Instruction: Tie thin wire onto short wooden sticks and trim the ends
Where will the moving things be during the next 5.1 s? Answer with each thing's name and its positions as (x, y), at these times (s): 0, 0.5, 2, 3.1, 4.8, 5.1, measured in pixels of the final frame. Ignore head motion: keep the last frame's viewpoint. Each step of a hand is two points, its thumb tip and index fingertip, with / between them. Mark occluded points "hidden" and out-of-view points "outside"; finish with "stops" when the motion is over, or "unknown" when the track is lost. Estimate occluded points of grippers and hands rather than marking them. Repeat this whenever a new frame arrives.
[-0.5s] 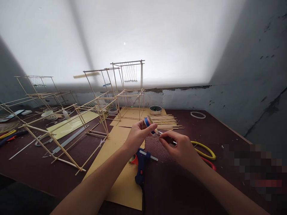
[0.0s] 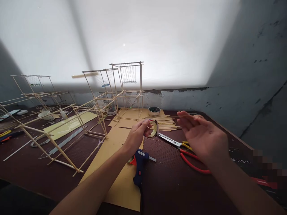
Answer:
multicolored coil of thin wire: (152, 128) (148, 121) (161, 125) (158, 128) (153, 119) (156, 127)
left hand: (149, 118)/(152, 127) (139, 116)/(149, 116) (171, 138)/(173, 133) (151, 126)/(157, 127) (158, 120)/(160, 121) (148, 117)/(153, 121)
right hand: (197, 119)/(198, 120) (204, 117)/(210, 115) (167, 137)/(167, 139) (209, 115)/(207, 120) (176, 126)/(180, 138) unknown

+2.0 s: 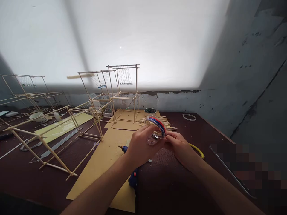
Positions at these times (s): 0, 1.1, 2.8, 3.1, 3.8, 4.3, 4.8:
multicolored coil of thin wire: (156, 127) (152, 129) (147, 120) (150, 129) (152, 124) (151, 129) (149, 121)
left hand: (165, 139)/(166, 134) (145, 128)/(151, 128) (152, 122)/(154, 123) (143, 118)/(148, 123) (151, 121)/(156, 123) (151, 120)/(154, 129) (141, 116)/(148, 117)
right hand: (161, 138)/(161, 140) (199, 117)/(198, 121) (169, 127)/(172, 139) unknown

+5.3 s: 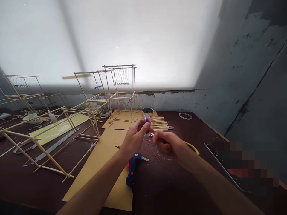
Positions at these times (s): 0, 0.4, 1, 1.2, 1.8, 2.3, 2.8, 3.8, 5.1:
multicolored coil of thin wire: (148, 123) (147, 128) (145, 122) (142, 125) (144, 129) (146, 128) (148, 127) (145, 126) (144, 129)
left hand: (151, 122)/(153, 126) (141, 119)/(147, 124) (141, 118)/(146, 118) (143, 119)/(146, 121) (137, 119)/(142, 124) (137, 118)/(145, 123) (138, 118)/(146, 121) (138, 121)/(145, 123) (137, 119)/(142, 124)
right hand: (157, 130)/(156, 144) (184, 127)/(185, 133) (151, 138)/(151, 148) (159, 134)/(160, 142) (189, 132)/(187, 128) (154, 138)/(151, 131) (142, 149)/(141, 151) (191, 133)/(193, 135) (182, 137)/(179, 132)

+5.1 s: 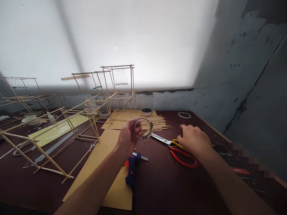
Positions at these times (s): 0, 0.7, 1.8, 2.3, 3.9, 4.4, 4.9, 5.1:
multicolored coil of thin wire: (143, 128) (147, 131) (144, 128) (146, 129) (99, 108) (106, 109) (136, 115) (134, 114)
left hand: (136, 118)/(141, 123) (141, 119)/(145, 125) (141, 119)/(147, 126) (142, 119)/(145, 127) (85, 106)/(93, 108) (93, 105)/(100, 108) (124, 108)/(129, 112) (126, 108)/(133, 114)
right hand: (181, 136)/(178, 131) (164, 136)/(152, 120) unknown

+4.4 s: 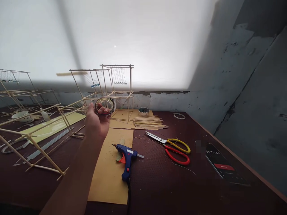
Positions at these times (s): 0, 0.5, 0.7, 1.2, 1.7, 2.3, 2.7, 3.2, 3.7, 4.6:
multicolored coil of thin wire: (104, 107) (134, 114) (133, 112) (132, 118) (130, 114) (134, 123) (139, 125) (136, 119) (132, 121) (139, 122)
left hand: (91, 102)/(99, 106) (122, 107)/(127, 110) (125, 107)/(131, 113) (126, 109)/(127, 114) (122, 110)/(127, 112) (131, 111)/(131, 119) (137, 114)/(136, 124) (132, 115)/(138, 118) (127, 113)/(131, 116) (133, 114)/(139, 118)

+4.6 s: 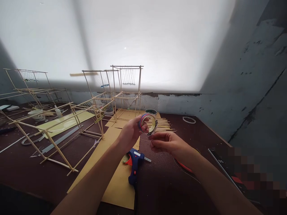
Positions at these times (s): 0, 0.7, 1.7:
multicolored coil of thin wire: (148, 124) (142, 121) (143, 121)
left hand: (143, 116)/(149, 120) (136, 112)/(138, 116) (147, 118)/(148, 124)

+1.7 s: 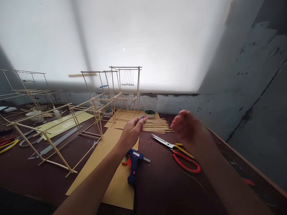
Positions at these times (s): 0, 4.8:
multicolored coil of thin wire: (142, 122) (160, 131)
left hand: (145, 118)/(147, 125) (164, 132)/(167, 131)
right hand: (186, 113)/(181, 115) (184, 167)/(183, 153)

